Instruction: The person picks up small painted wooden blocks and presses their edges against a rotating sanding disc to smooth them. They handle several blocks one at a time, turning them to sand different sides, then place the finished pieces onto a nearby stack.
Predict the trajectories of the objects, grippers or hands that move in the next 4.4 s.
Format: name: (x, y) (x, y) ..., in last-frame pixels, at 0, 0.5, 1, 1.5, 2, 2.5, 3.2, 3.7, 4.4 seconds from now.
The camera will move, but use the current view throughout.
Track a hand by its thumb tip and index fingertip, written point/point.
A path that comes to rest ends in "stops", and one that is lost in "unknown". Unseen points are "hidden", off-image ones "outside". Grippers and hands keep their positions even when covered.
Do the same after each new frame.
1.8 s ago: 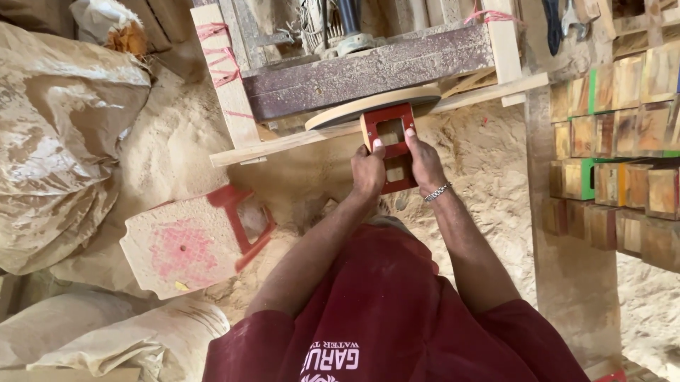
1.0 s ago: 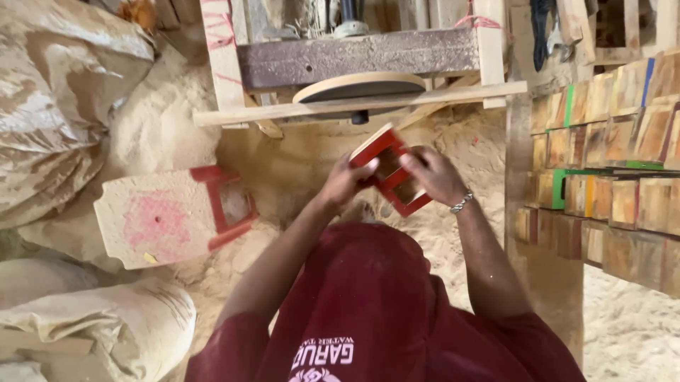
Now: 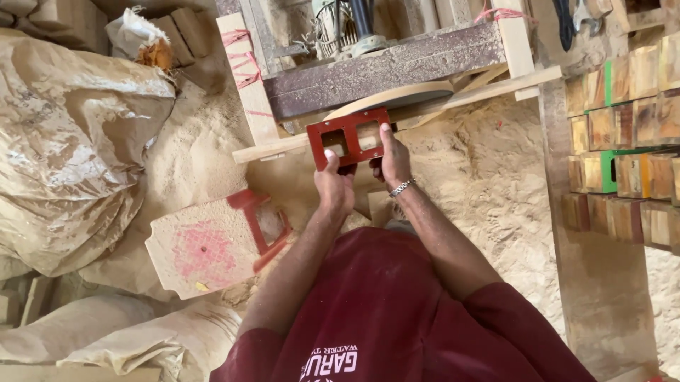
red-faced wooden block with two square holes: (350, 138) (392, 130) (429, 118) (466, 128) (399, 167) (368, 149) (389, 149) (419, 141) (441, 176)
left hand: (329, 151)/(337, 146) (374, 142)/(370, 152) (415, 132)/(403, 146) (441, 150)/(434, 147) (391, 169)/(389, 160) (355, 146)/(364, 153) (377, 146)/(368, 152) (407, 137)/(392, 144) (426, 162)/(423, 150)
right hand: (388, 124)/(375, 150) (433, 116)/(416, 127) (473, 102)/(452, 128) (503, 125)/(491, 131) (419, 159)/(416, 158) (388, 135)/(380, 152) (410, 135)/(401, 149) (442, 127)/(430, 145) (463, 162)/(456, 149)

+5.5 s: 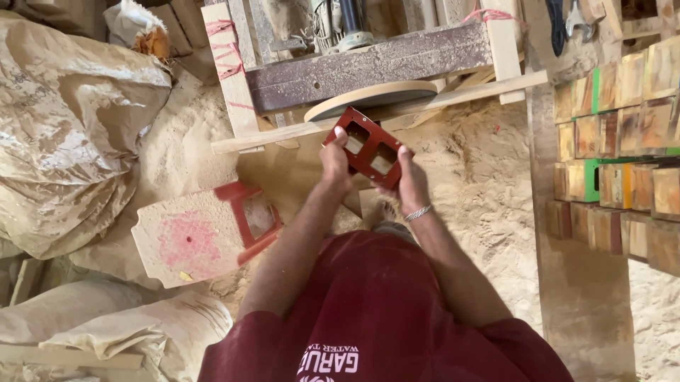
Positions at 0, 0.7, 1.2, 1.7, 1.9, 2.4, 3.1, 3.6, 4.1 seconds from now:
red-faced wooden block with two square holes: (368, 147) (374, 147) (362, 190) (370, 179) (366, 158) (365, 148) (360, 145) (339, 145) (382, 159)
left hand: (340, 130)/(352, 133) (348, 126)/(355, 127) (345, 185)/(348, 160) (349, 183)/(352, 176) (339, 169)/(351, 165) (339, 159)/(354, 159) (334, 156)/(350, 154) (314, 140)/(310, 139) (351, 164)/(349, 160)
right hand: (404, 145)/(385, 160) (410, 146)/(394, 157) (377, 205)/(392, 167) (394, 152)/(392, 157) (390, 130)/(391, 146) (384, 114)/(398, 132) (380, 112)/(393, 136) (372, 141)/(372, 153) (405, 152)/(399, 151)

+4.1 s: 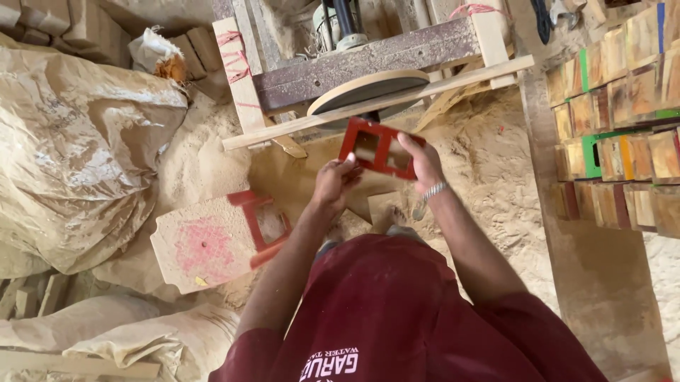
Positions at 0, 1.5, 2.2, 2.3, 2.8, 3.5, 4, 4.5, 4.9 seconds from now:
red-faced wooden block with two square holes: (382, 150) (364, 140) (364, 167) (364, 158) (365, 143) (347, 135) (384, 163) (376, 147) (354, 105)
left hand: (353, 155)/(352, 153) (341, 117)/(354, 120) (342, 176)/(350, 173) (337, 169)/(351, 165) (343, 156)/(357, 151) (320, 143)/(322, 139) (370, 190)/(357, 177) (366, 170)/(369, 160) (338, 113)/(346, 111)
right hand: (403, 140)/(398, 141) (386, 136)/(386, 141) (381, 138)/(381, 145) (385, 130)/(380, 136) (379, 106)/(392, 118) (382, 126)/(378, 137) (434, 165)/(409, 153) (423, 149)/(396, 143) (386, 101)/(373, 107)

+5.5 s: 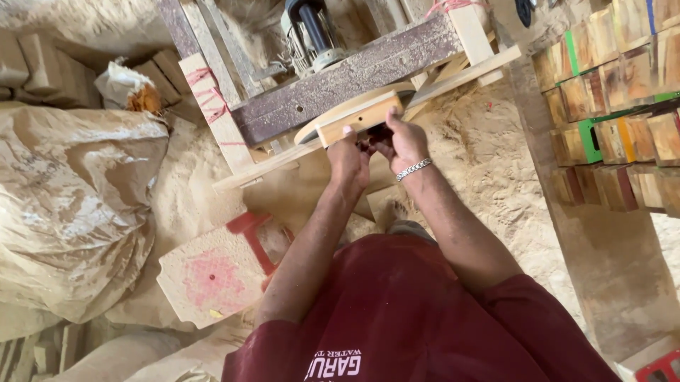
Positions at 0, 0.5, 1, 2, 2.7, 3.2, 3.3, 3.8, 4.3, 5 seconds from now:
red-faced wooden block with two square holes: (359, 119) (406, 100) (501, 204) outside hidden hidden hidden outside stops
green-faced wooden block with two square holes: hidden hidden hidden hidden hidden hidden hidden (475, 154) (381, 195) (326, 147)
left hand: (348, 127)/(354, 123) (398, 104)/(405, 102) (455, 213)/(465, 210) (386, 197)/(381, 200) (385, 206)/(379, 205) (372, 215)/(367, 216) (374, 216)/(371, 217) (429, 212)/(421, 178) (359, 213)/(355, 192) (298, 160)/(317, 160)
right hand: (392, 108)/(382, 118) (444, 85)/(429, 93) (570, 225)/(516, 194) outside unknown

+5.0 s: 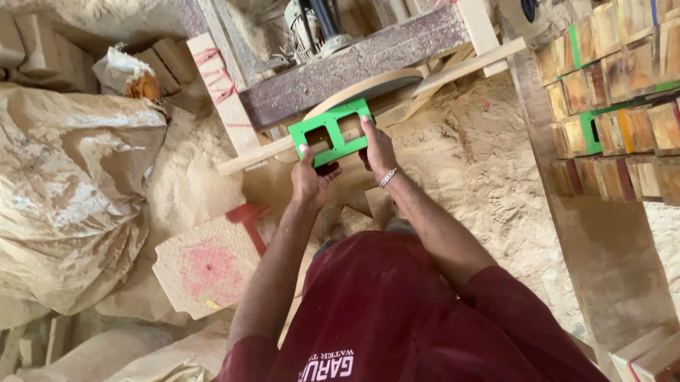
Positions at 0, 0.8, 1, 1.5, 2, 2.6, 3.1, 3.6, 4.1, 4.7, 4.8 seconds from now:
green-faced wooden block with two square holes: (333, 133) (396, 110) (413, 103) (452, 138) (402, 165) (348, 144) (367, 144) (398, 131) (422, 120) (347, 146) (336, 142)
left hand: (304, 146)/(323, 147) (373, 124)/(378, 135) (390, 116)/(397, 127) (432, 170)/(414, 146) (392, 189)/(371, 159) (336, 147)/(346, 154) (356, 148)/(360, 153) (389, 132)/(385, 140) (414, 127)/(410, 132) (316, 165)/(324, 159) (307, 159)/(319, 150)
right hand: (366, 116)/(369, 143) (434, 93)/(420, 105) (451, 84)/(434, 103) (483, 141)/(472, 116) (417, 172)/(417, 139) (365, 129)/(362, 135) (385, 127)/(379, 150) (417, 111)/(405, 132) (438, 108)/(427, 120) (379, 135)/(370, 149) (367, 130)/(361, 146)

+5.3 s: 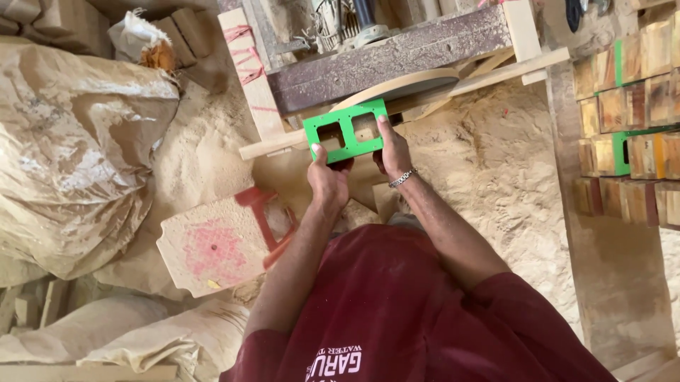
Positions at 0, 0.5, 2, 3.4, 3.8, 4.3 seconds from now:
green-faced wooden block with two square holes: (347, 132) (384, 122) (411, 159) (427, 130) (454, 114) (437, 158)
left hand: (314, 145)/(331, 138) (354, 133)/(368, 132) (402, 162)/(400, 150) (417, 127)/(419, 133) (444, 114)/(440, 124) (411, 158)/(407, 144)
right hand: (383, 117)/(373, 128) (424, 108)/(418, 110) (431, 151)/(422, 144) (451, 112)/(436, 125) (478, 103)/(460, 112) (472, 143)/(467, 124)

